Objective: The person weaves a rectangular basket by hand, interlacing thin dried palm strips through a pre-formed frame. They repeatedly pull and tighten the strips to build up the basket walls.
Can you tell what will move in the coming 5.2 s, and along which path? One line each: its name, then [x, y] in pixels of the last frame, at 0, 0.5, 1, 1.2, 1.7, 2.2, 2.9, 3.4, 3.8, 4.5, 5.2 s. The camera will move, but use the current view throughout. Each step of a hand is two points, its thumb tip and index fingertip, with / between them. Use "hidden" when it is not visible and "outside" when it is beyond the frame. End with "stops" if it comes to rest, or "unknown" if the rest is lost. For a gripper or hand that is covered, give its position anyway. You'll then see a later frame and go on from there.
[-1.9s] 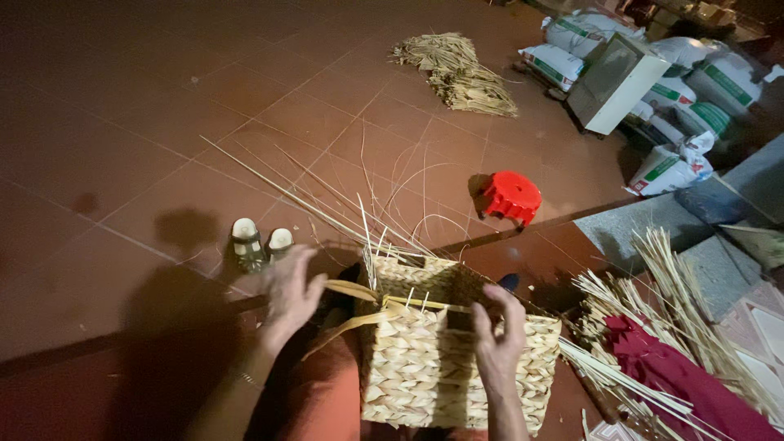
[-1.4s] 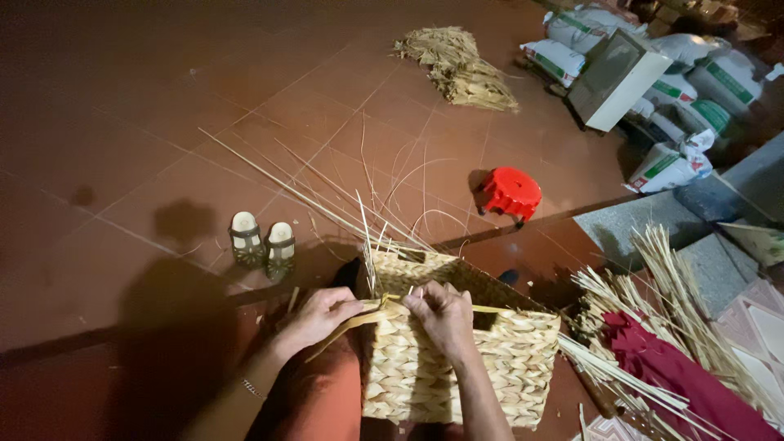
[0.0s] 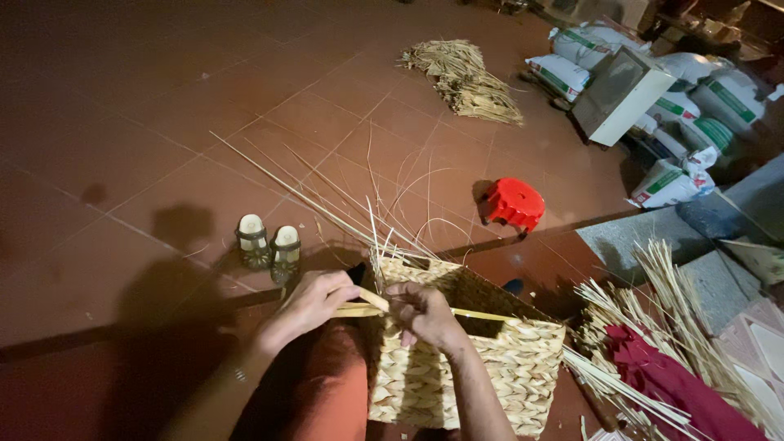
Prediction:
rectangular woven basket: [461, 352] [463, 353] [456, 354] [468, 359] [474, 380] [459, 403] [457, 420] [459, 417] [455, 401] [455, 397] [470, 409]
left hand: [355, 294]/[351, 293] [314, 281]/[311, 269] [330, 305]/[324, 284] [374, 307]/[349, 264] [375, 330]/[347, 281] [343, 379]/[336, 321] [347, 407]/[356, 390] outside/[522, 440] outside/[570, 420] outside outside/[546, 424]
right hand: [394, 306]/[388, 293] [397, 303]/[403, 292] [528, 325]/[548, 327] [614, 390]/[639, 399] [646, 428]/[655, 425] outside outside outside outside outside outside

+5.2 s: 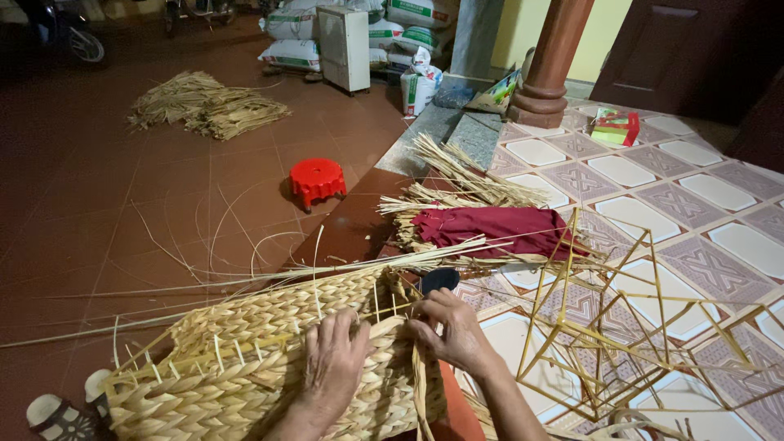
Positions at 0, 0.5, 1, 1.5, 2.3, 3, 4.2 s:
rectangular woven basket: [279, 363] [280, 366] [285, 373] [300, 370] [300, 372] [267, 373] [270, 366]
dried palm strip: hidden hidden hidden hidden outside [389, 401] [321, 364]
left hand: [365, 344]/[362, 320] [322, 365]/[330, 356] [291, 374]/[288, 367] [285, 382]/[280, 372] [277, 383]/[275, 372] [378, 413]/[375, 385] [403, 325]/[407, 323]
right hand: [415, 322]/[420, 317] [413, 312]/[422, 311] [504, 388]/[503, 388] [523, 411]/[526, 409] [487, 425]/[491, 423] [407, 403]/[413, 399] [421, 333]/[424, 324]

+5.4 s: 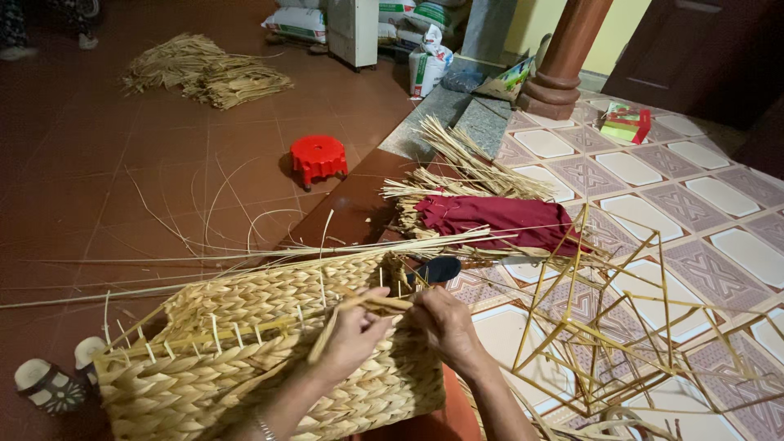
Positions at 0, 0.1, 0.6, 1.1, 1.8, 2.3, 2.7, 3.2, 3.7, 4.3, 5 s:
left hand: [384, 316]/[388, 292] [383, 306]/[392, 281] [400, 337]/[402, 335] [347, 321]/[351, 317] [349, 367]/[346, 354] [344, 339]/[356, 316] [375, 355]/[385, 327] [381, 317]/[384, 319] [390, 360]/[393, 344] [327, 339]/[334, 327] [351, 349]/[355, 338]
right hand: [413, 312]/[416, 307] [415, 310]/[420, 307] [409, 307]/[403, 301] [402, 308]/[410, 308] [396, 315]/[392, 302] [398, 329]/[388, 310] [401, 311]/[405, 304] [400, 307]/[402, 298] [392, 304]/[394, 301] [392, 301]/[398, 302] [387, 310]/[379, 300]

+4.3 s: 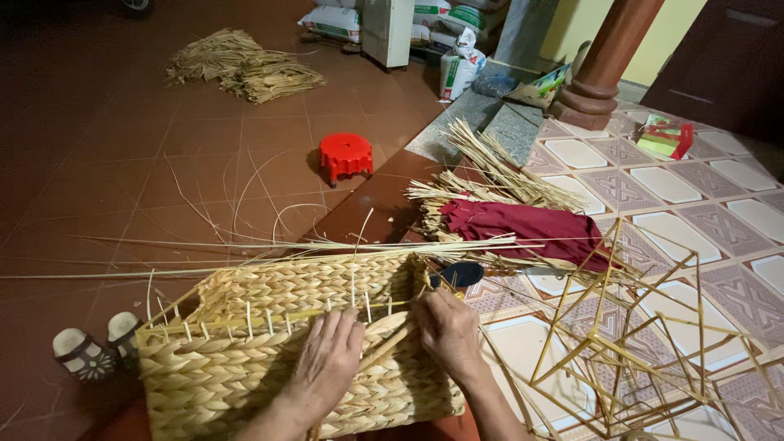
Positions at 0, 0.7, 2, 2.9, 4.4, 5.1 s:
rectangular woven basket: [301, 348] [302, 350] [301, 349] [302, 350] [331, 346] [304, 348]
dried palm strip: hidden hidden hidden hidden outside [459, 433]
left hand: [348, 336]/[355, 324] [371, 348]/[375, 338] [389, 341]/[395, 339] [347, 347]/[350, 328] [313, 349]/[296, 354] [377, 421]/[371, 382]
right hand: [416, 304]/[421, 306] [410, 313]/[403, 302] [398, 310]/[394, 302] [400, 309]/[405, 303] [533, 434]/[533, 430] [400, 414]/[408, 407]

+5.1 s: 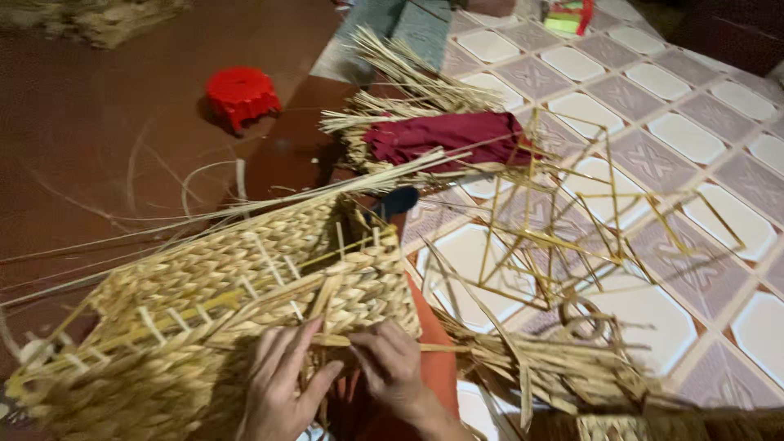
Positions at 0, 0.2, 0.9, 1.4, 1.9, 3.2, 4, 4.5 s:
dried palm strip: [410, 347] [401, 345] [270, 322] outside [174, 311] [190, 307] hidden hidden
left hand: [331, 362]/[316, 329] [347, 348]/[343, 327] [88, 331]/[110, 327] [65, 364]/[68, 353] [308, 272]/[307, 266] [320, 331]/[326, 327] [293, 266]/[290, 251] [312, 275]/[310, 267]
right hand: [352, 349]/[358, 340] [373, 354]/[376, 339] [494, 328]/[497, 312] [412, 284]/[410, 270] [335, 261]/[332, 250] [317, 265]/[309, 253] [323, 256]/[316, 245] [320, 255]/[312, 249]

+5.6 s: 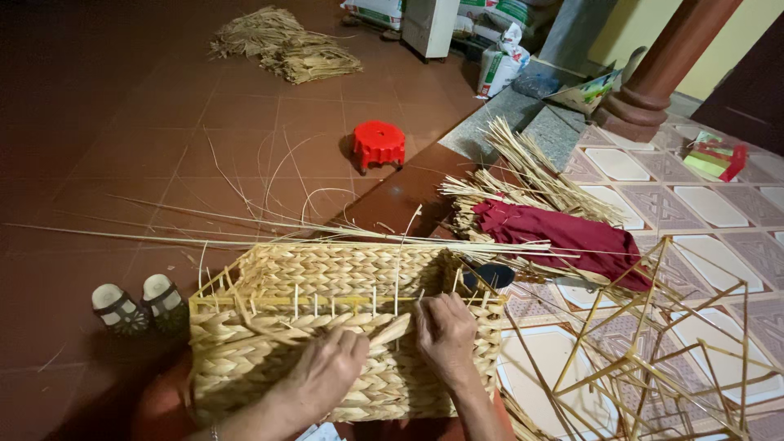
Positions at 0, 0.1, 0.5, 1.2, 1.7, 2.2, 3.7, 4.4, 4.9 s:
left hand: [338, 343]/[353, 340] [324, 335]/[343, 331] [309, 340]/[306, 340] [354, 342]/[361, 320] [395, 355]/[405, 339] [366, 328]/[373, 316] [344, 365]/[355, 349] [396, 362]/[399, 343] [399, 281]/[397, 274]
right hand: [417, 303]/[423, 306] [418, 302]/[424, 304] [419, 299]/[424, 300] [416, 315]/[407, 296] [408, 314]/[408, 302] [402, 317]/[405, 300] [435, 325]/[430, 305] [411, 313]/[412, 300] [417, 309]/[415, 301]

